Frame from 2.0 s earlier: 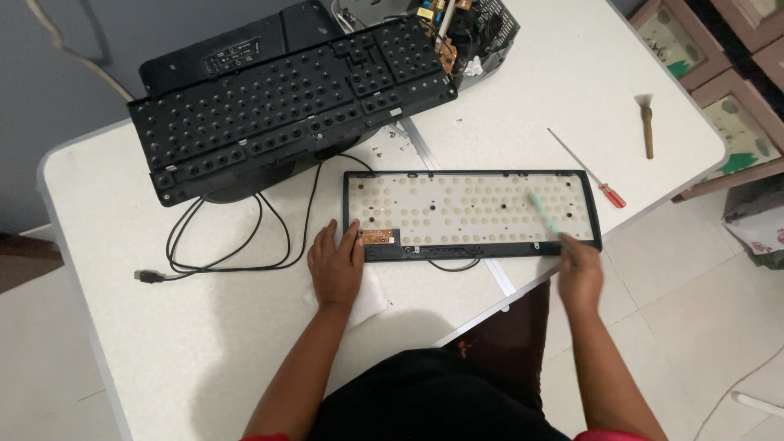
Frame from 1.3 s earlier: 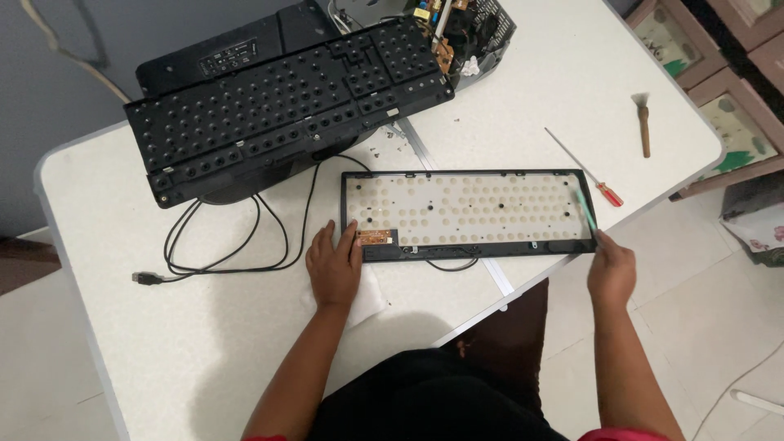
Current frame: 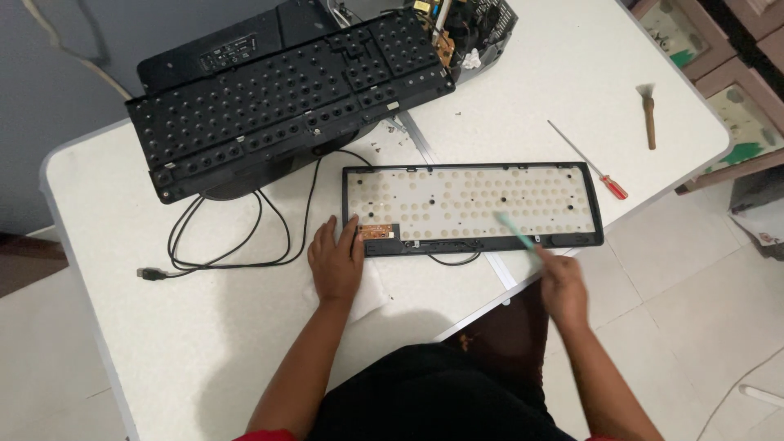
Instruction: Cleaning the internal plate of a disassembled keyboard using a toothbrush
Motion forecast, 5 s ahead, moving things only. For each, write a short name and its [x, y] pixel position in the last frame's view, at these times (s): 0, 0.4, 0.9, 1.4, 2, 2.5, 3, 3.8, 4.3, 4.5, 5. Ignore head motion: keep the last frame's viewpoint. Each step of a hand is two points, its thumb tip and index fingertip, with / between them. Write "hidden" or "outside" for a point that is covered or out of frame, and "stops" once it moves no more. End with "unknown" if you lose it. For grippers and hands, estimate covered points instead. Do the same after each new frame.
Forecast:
mint green toothbrush: [522, 238] [545, 228] [488, 231] [534, 222] [492, 223] [470, 232] [534, 226] [548, 244] [477, 233] [518, 235] [477, 225]
left hand: [359, 235]/[355, 217] [358, 236]/[355, 217] [359, 237]/[355, 218] [358, 235]/[354, 216] [359, 235]/[356, 218] [362, 238]/[355, 220] [359, 237]/[354, 217] [355, 236]/[347, 227] [350, 236]/[342, 245] [354, 237]/[346, 223] [360, 237]/[356, 219]
right hand: [546, 272]/[536, 249] [559, 270]/[557, 244] [514, 270]/[499, 248] [547, 266]/[543, 239] [518, 267]/[505, 239] [499, 274]/[483, 250] [549, 270]/[542, 241] [573, 283]/[559, 262] [507, 271]/[491, 252] [543, 272]/[531, 253] [503, 265]/[491, 241]

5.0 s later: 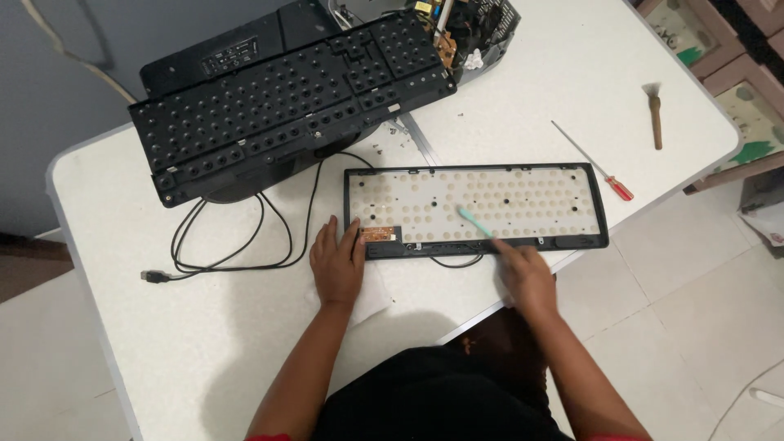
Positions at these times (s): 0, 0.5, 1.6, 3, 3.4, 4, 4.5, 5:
mint green toothbrush: [480, 227] [532, 219] [523, 219] [532, 228] [496, 228] [536, 225] [468, 219] [457, 245]
left hand: [361, 239]/[357, 221] [361, 239]/[356, 220] [539, 283]/[534, 287] [381, 260]/[359, 228] [375, 250]/[360, 223] stops
right hand: [506, 267]/[494, 243] [551, 261]/[543, 231] [546, 260]/[536, 236] [555, 270]/[542, 243] [525, 261]/[510, 241] [565, 260]/[550, 238] [501, 248]/[487, 234] [491, 276]/[478, 266]

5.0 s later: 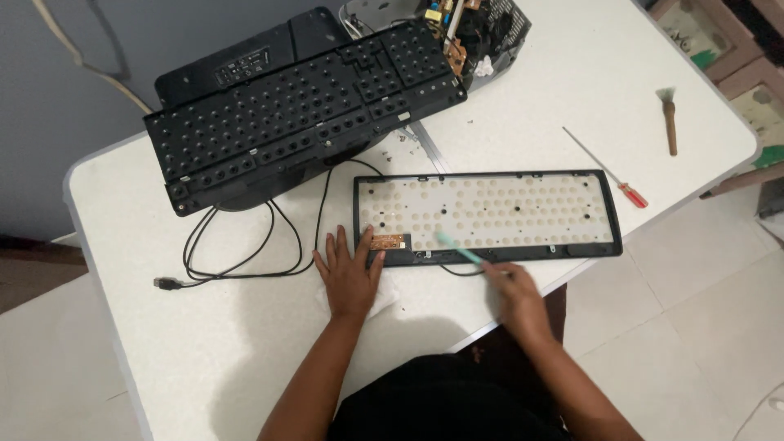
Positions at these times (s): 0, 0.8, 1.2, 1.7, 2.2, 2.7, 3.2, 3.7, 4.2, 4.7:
mint green toothbrush: [467, 254] [619, 248] [589, 228] [569, 213] [489, 219] [461, 255] [513, 253] [452, 233] [419, 220] [484, 229]
right hand: [502, 286]/[488, 275] [634, 291]/[625, 268] [607, 254]/[609, 248] [581, 238]/[577, 223] [526, 256]/[508, 237] [500, 289]/[482, 274] [549, 285]/[534, 272] [488, 261]/[473, 246] [460, 246]/[442, 233] [514, 267]/[500, 248]

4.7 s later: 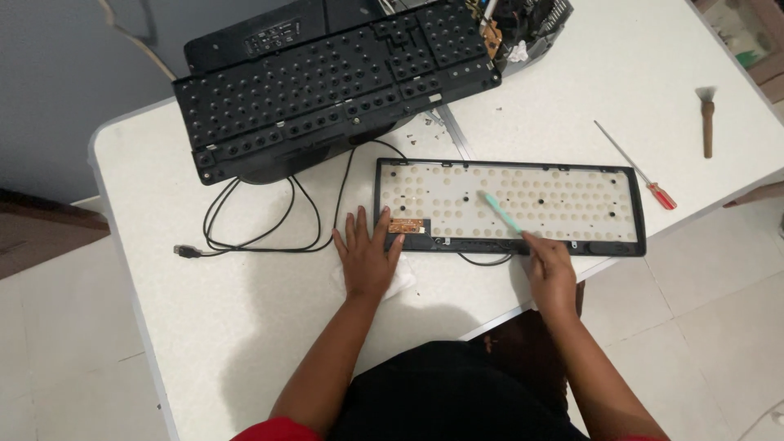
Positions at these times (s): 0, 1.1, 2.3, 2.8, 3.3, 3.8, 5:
mint green toothbrush: [506, 218] [583, 245] [581, 227] [500, 190] [583, 204] [634, 206] [535, 236]
right hand: [534, 258]/[521, 238] [603, 286]/[593, 267] [605, 263]/[596, 245] [537, 229]/[522, 206] [612, 244]/[603, 221] [652, 251]/[643, 224] [567, 274]/[556, 256]

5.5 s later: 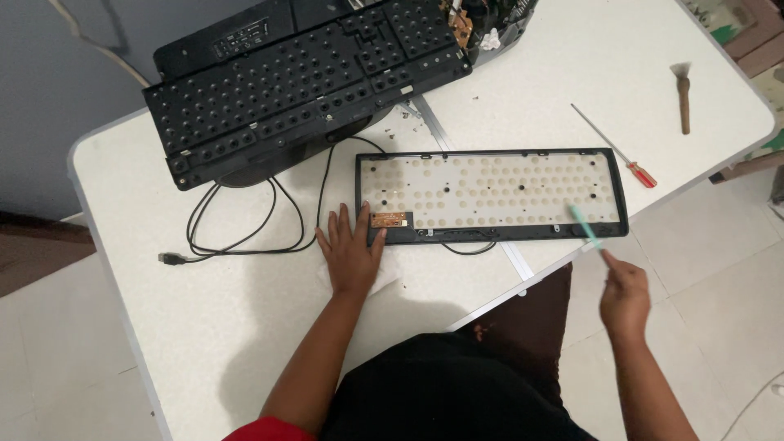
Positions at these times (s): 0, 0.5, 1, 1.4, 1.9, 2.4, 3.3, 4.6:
mint green toothbrush: [588, 232] [623, 231] [531, 228] [480, 213] [571, 205] [579, 189] [565, 183] [452, 175]
right hand: [616, 277]/[606, 252] [636, 284]/[629, 253] [559, 262]/[548, 249] [517, 248]/[505, 231] [584, 243]/[578, 222] [591, 229]/[584, 206] [583, 225]/[576, 202] [482, 211]/[467, 190]

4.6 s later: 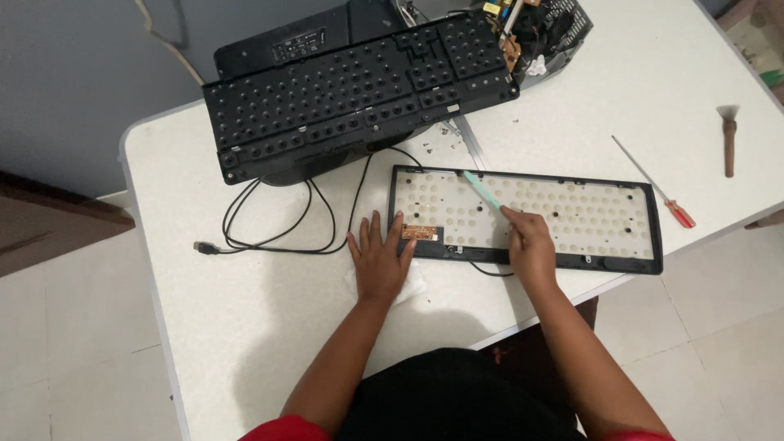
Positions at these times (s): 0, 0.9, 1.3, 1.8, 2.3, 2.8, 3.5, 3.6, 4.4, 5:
mint green toothbrush: [486, 194] [568, 245] [590, 258] [626, 258] [658, 252] [669, 260] [560, 199] [567, 200] [525, 186] [539, 191]
right hand: [513, 233]/[500, 210] [594, 290]/[584, 265] [617, 298]/[611, 275] [641, 296]/[636, 277] [672, 292]/[666, 272] [676, 297]/[672, 278] [581, 238]/[573, 218] [583, 238]/[575, 218] [561, 207]/[550, 192] [566, 223]/[554, 204]

